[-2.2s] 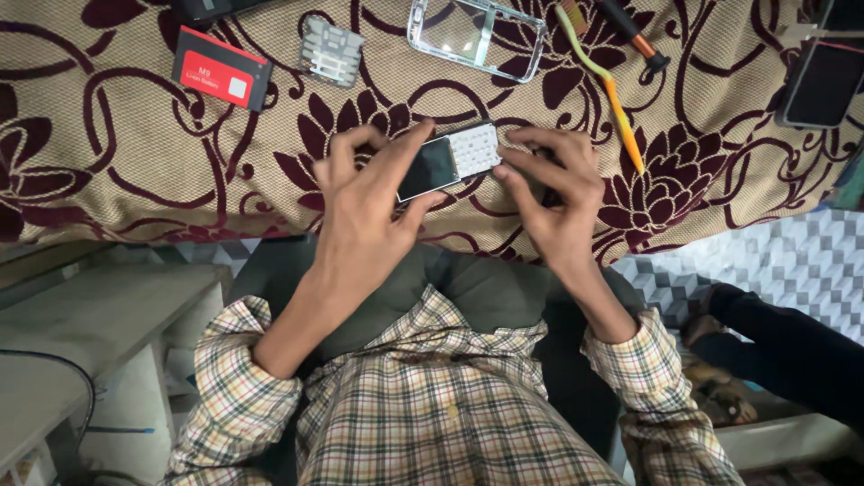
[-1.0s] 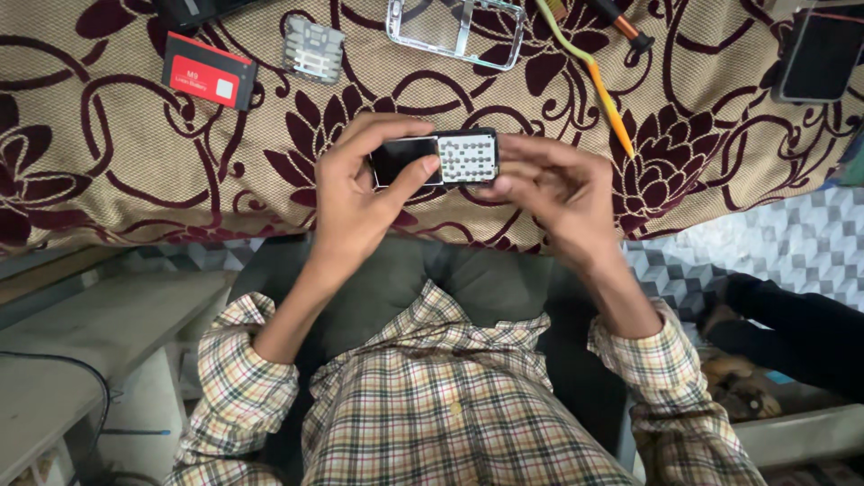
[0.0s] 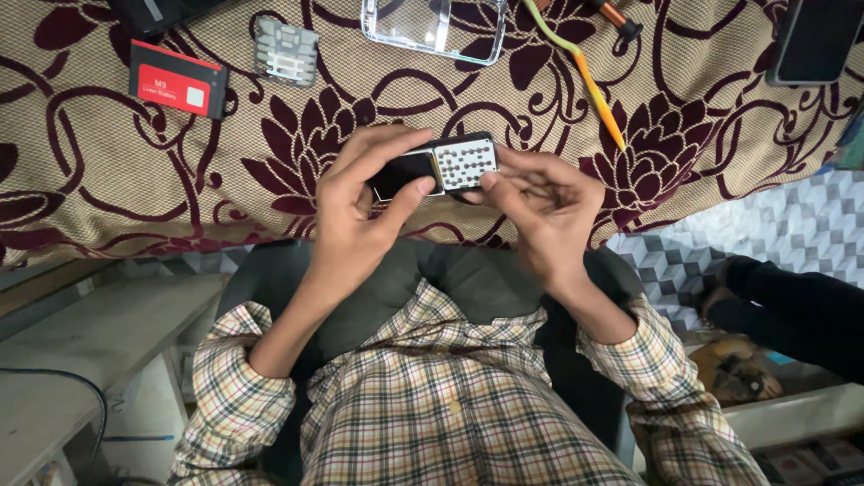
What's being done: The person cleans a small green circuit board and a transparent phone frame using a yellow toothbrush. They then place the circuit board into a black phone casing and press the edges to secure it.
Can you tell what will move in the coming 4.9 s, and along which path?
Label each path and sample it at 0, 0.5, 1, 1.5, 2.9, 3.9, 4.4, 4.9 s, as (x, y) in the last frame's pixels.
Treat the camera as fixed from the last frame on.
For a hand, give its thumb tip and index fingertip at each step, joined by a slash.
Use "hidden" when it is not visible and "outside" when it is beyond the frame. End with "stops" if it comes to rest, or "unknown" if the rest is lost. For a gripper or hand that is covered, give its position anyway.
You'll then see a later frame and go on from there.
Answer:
black phone casing with circuit board and screen: (432, 170) (446, 170) (455, 172) (458, 175) (456, 179) (459, 181) (441, 160) (438, 151)
left hand: (427, 186)/(422, 132) (429, 190)/(398, 113) (431, 198)/(408, 118) (386, 172)/(412, 134) (407, 195)/(425, 157) (408, 188)/(423, 156) (408, 190)/(394, 124) (421, 188)/(421, 148)
right hand: (493, 176)/(494, 149) (497, 172)/(503, 138) (505, 169)/(512, 137) (508, 166)/(515, 134) (502, 170)/(508, 140) (498, 168)/(503, 136) (484, 157)/(498, 124) (489, 170)/(489, 138)

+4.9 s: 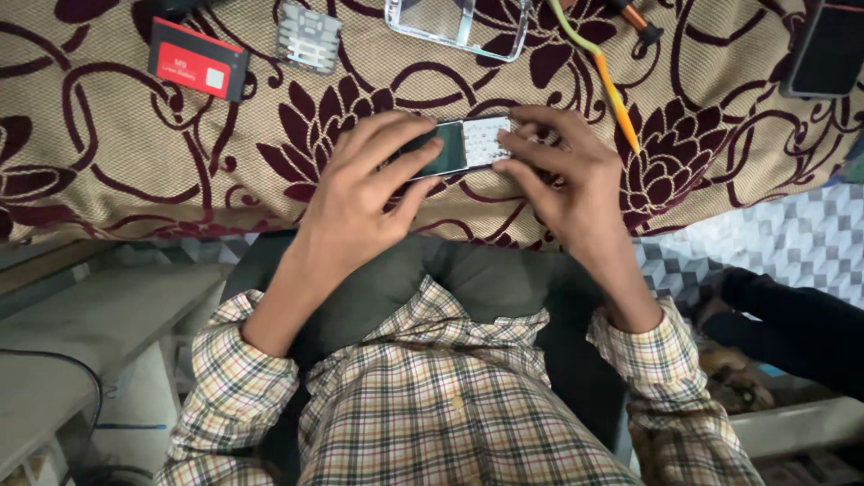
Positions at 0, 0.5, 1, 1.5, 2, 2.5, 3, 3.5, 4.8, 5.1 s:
black phone casing with circuit board and screen: (452, 147) (456, 149) (459, 162) (489, 181) (490, 193) (489, 190) (484, 189) (484, 164) (475, 156) (467, 154)
left hand: (434, 183)/(436, 143) (421, 182)/(438, 145) (425, 205)/(418, 109) (459, 215)/(456, 190) (451, 216)/(463, 200) (472, 229)/(459, 168) (461, 215)/(459, 176) (450, 193)/(454, 174) (429, 185)/(440, 153) (435, 188)/(439, 149)
right hand: (501, 167)/(503, 135) (504, 172)/(501, 137) (468, 195)/(458, 140) (487, 208)/(472, 152) (504, 229)/(483, 175) (503, 232)/(483, 166) (490, 229)/(482, 175) (466, 220)/(468, 179) (468, 200)/(451, 166) (467, 196)/(444, 166)

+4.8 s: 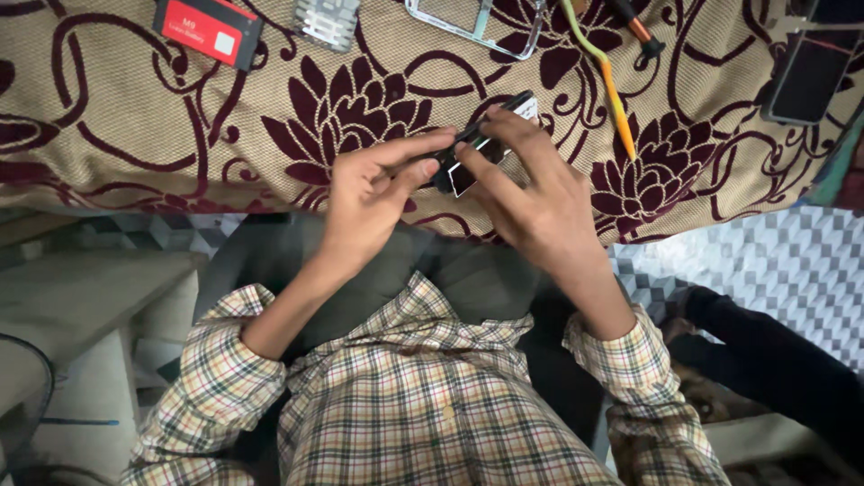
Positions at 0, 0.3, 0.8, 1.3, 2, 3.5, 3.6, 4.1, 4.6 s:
left hand: (434, 167)/(447, 136) (439, 171)/(446, 131) (441, 165)/(451, 133) (442, 175)/(453, 139) (447, 174)/(461, 149) (407, 169)/(439, 137) (403, 168)/(436, 134) (415, 166)/(423, 145) (406, 163)/(426, 149)
right hand: (471, 185)/(461, 147) (471, 181)/(454, 146) (472, 186)/(460, 150) (476, 189)/(467, 151) (474, 197)/(476, 159) (476, 182)/(463, 137) (478, 182)/(465, 139) (481, 187)/(450, 135) (480, 182)/(449, 126)

